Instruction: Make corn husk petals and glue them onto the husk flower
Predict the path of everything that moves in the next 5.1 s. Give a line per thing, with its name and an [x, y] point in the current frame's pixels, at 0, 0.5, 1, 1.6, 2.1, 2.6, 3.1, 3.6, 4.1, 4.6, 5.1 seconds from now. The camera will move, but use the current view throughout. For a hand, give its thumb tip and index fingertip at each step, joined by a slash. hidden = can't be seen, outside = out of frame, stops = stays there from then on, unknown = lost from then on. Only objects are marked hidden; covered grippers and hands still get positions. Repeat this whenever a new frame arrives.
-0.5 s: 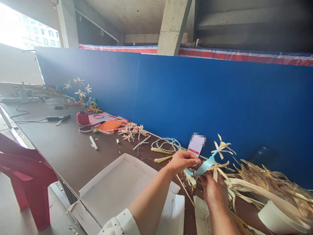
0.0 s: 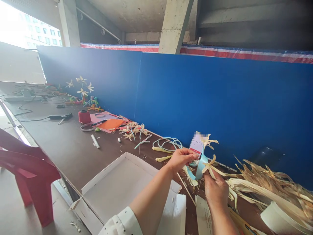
corn husk flowers on light blue stem: [203, 163] [196, 162] [193, 163] [192, 163] [198, 163] [199, 163] [193, 163] [196, 164] [198, 164] [198, 163] [194, 164]
left hand: [199, 155]/[198, 157] [191, 147]/[193, 147] [193, 147]/[191, 149] [193, 147]/[189, 149] [196, 150]/[195, 147] [192, 148]/[194, 150] [179, 137]/[183, 140] [180, 138]/[182, 140] [184, 142]/[186, 141] [186, 142]/[188, 141] [185, 141]/[184, 147]
right hand: [203, 167]/[202, 165] [198, 168]/[197, 164] [197, 168]/[195, 164] [195, 169]/[194, 165] [198, 167]/[198, 164] [198, 168]/[197, 165] [195, 170]/[194, 166] [196, 168]/[196, 165] stops

